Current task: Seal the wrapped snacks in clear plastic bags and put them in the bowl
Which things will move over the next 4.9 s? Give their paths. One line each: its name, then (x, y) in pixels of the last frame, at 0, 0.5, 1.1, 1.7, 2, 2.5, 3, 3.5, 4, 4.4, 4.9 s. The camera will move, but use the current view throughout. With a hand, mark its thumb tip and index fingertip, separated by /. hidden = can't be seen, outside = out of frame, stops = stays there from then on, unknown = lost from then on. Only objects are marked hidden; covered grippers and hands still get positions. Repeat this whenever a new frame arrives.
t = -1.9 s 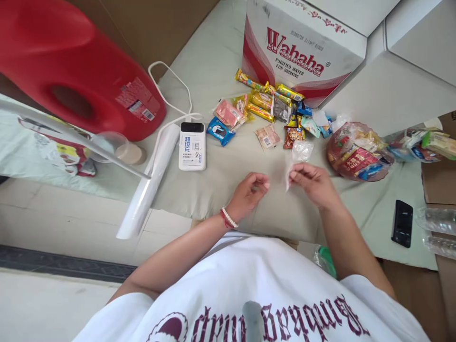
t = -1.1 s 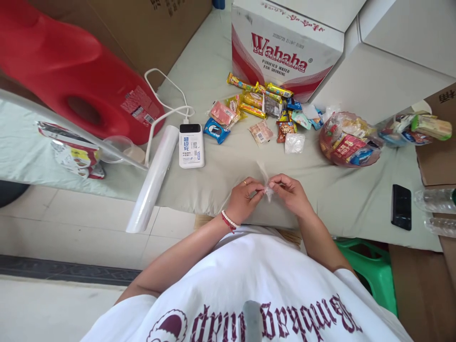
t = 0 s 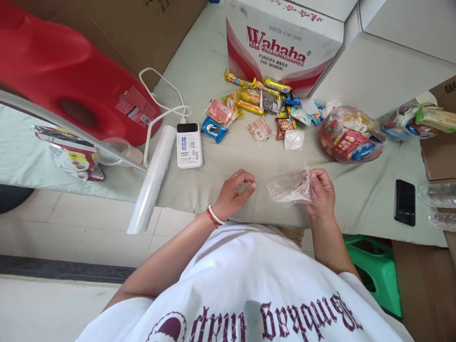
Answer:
clear plastic bag: (291, 188) (286, 187) (281, 188) (275, 170) (270, 153) (255, 162) (253, 164) (258, 168) (248, 159) (253, 162) (252, 167)
left hand: (260, 185)/(260, 187) (281, 186)/(277, 192) (258, 163)/(257, 178) (255, 149)/(250, 162) (250, 150)/(244, 161) (237, 152)/(238, 163) (239, 153)/(240, 163) (242, 152)/(242, 165) (237, 157)/(237, 166) (220, 174)/(218, 178) (235, 167)/(243, 166)
right hand: (311, 171)/(309, 178) (313, 178)/(299, 167) (300, 177)/(303, 181) (303, 170)/(300, 171) (299, 158)/(299, 158) (270, 157)/(271, 163) (260, 162)/(261, 167) (280, 161)/(279, 167) (261, 154)/(262, 160) (291, 166)/(292, 172) (270, 162)/(268, 159)

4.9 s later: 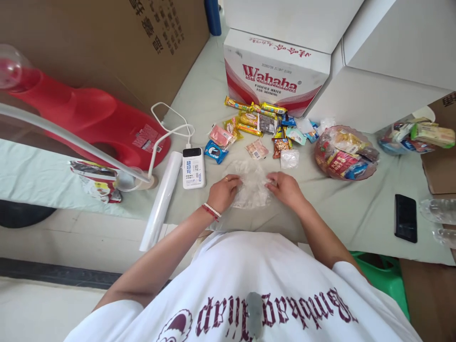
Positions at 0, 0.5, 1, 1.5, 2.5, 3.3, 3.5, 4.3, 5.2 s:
clear plastic bag: (251, 186) (265, 200) (264, 195) (266, 196) (257, 193) (264, 202) (266, 203) (259, 195) (253, 197)
pink snack packet: (221, 136) (221, 136) (221, 136) (221, 136) (231, 133) (253, 194) (264, 193) (264, 196) hidden
mint green snack packet: (296, 136) (296, 136) (296, 136) (296, 136) (296, 136) (296, 136) (296, 136) (288, 150) (268, 205)
left hand: (235, 187)/(243, 184) (244, 217)/(252, 185) (242, 220)/(248, 182) (245, 200)/(249, 188) (246, 199)/(249, 188) (249, 205)/(246, 187) (247, 207)/(245, 183) (233, 212)/(229, 188) (233, 218)/(231, 194)
right hand: (267, 183)/(266, 179) (301, 200)/(296, 196) (289, 162)/(284, 158) (260, 153)/(259, 154) (231, 138)/(241, 124) (254, 197)/(249, 196) (265, 195)/(259, 199) (302, 147)/(293, 140) (270, 200)/(268, 200)

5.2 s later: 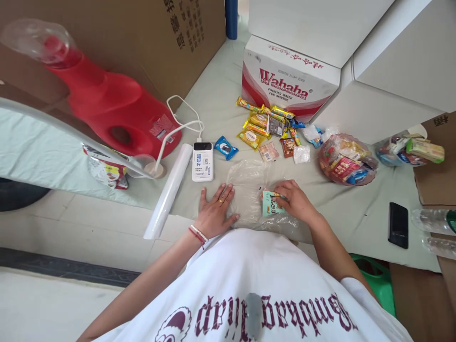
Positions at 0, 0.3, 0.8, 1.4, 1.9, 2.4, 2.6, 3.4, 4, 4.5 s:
clear plastic bag: (258, 194) (259, 194) (257, 198) (256, 189) (251, 181) (256, 181) (257, 180) (255, 177) (256, 186) (264, 189)
mint green snack packet: (273, 202) (264, 196) (258, 192) (258, 189) (257, 183) (264, 181) (260, 187) (253, 179) (255, 188) (260, 188)
left hand: (237, 214)/(236, 190) (236, 213)/(237, 190) (226, 212)/(242, 204) (229, 200)/(232, 202) (230, 183)/(226, 194) (230, 184)/(227, 196) (230, 185)/(227, 197) (230, 180)/(229, 192) (225, 183)/(225, 178) (254, 192)/(261, 187)
right hand: (275, 197)/(273, 198) (264, 186)/(267, 191) (266, 184)/(265, 175) (284, 197)/(280, 200) (269, 176)/(265, 166) (271, 181)/(279, 187) (268, 188)/(275, 194) (255, 180)/(251, 162) (263, 178)/(259, 180) (261, 177)/(262, 162)

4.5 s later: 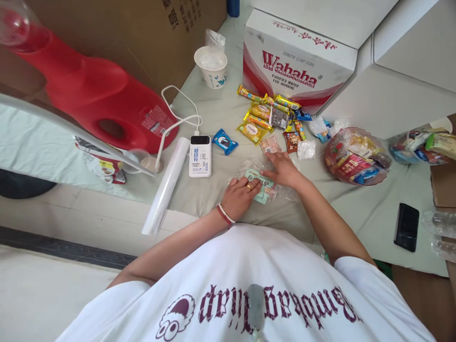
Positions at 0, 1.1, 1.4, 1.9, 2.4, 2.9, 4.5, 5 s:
clear plastic bag: (265, 187) (262, 190) (260, 189) (263, 189) (267, 191) (256, 186) (369, 148) (426, 149)
mint green snack packet: (261, 186) (252, 189) (251, 189) (260, 188) (265, 191) (255, 186) (370, 148) (428, 149)
left hand: (254, 190)/(262, 185) (233, 178)/(233, 180) (242, 186)/(237, 192) (252, 189)/(253, 192) (255, 188)/(256, 188) (249, 182)/(251, 182) (241, 208)/(250, 202) (242, 208)/(250, 204)
right hand: (262, 174)/(264, 158) (260, 197)/(246, 192) (258, 196)/(248, 195) (277, 186)/(273, 180) (278, 194)/(277, 194) (264, 183)/(261, 186) (376, 139)/(373, 142) (407, 138)/(405, 130)

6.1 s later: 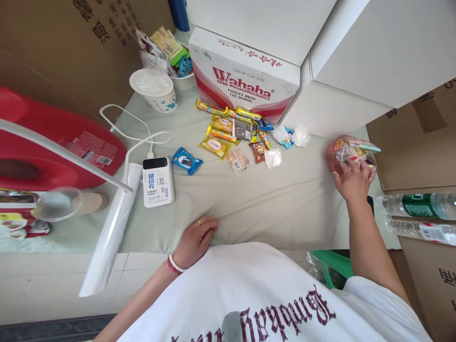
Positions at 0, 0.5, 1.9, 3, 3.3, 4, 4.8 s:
clear plastic bag: (301, 137) (299, 137) (259, 190) (244, 205) (234, 202) (228, 202) (240, 186)
left hand: (210, 229)/(218, 230) (194, 238)/(204, 237) (231, 187)/(228, 190) (236, 188)/(224, 185) (208, 174)/(200, 175) (208, 197)/(202, 197) (249, 195)/(246, 195)
right hand: (337, 171)/(338, 162) (296, 141)/(298, 142) (278, 184)/(280, 185) (267, 188)/(268, 187) (255, 188)/(259, 188) (262, 181)/(264, 184) (260, 181)/(258, 185)

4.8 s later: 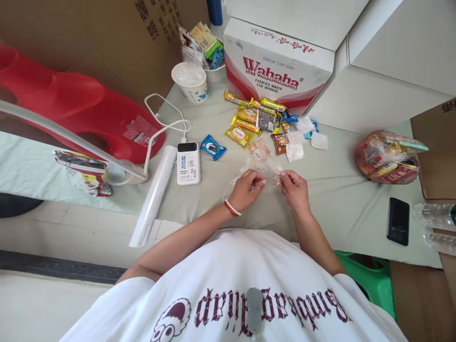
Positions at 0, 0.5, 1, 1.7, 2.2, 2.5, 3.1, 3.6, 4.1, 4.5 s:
clear plastic bag: (261, 173) (260, 178) (248, 178) (258, 188) (256, 188) (257, 191) (255, 198) (246, 195) (248, 181) (250, 183)
pale orange snack packet with barcode: (259, 149) (259, 149) (259, 149) (259, 149) (259, 149) (258, 148) (249, 184) (250, 190) stops
left hand: (268, 183)/(265, 184) (250, 170)/(251, 175) unknown
right hand: (281, 171)/(278, 175) (282, 169)/(281, 168) (271, 181)/(273, 179) (283, 179)/(284, 170) (286, 198)/(283, 201) (261, 149)/(267, 144) (258, 172)/(253, 173) (271, 229)/(262, 222) (273, 168)/(272, 166) (252, 166)/(247, 166)

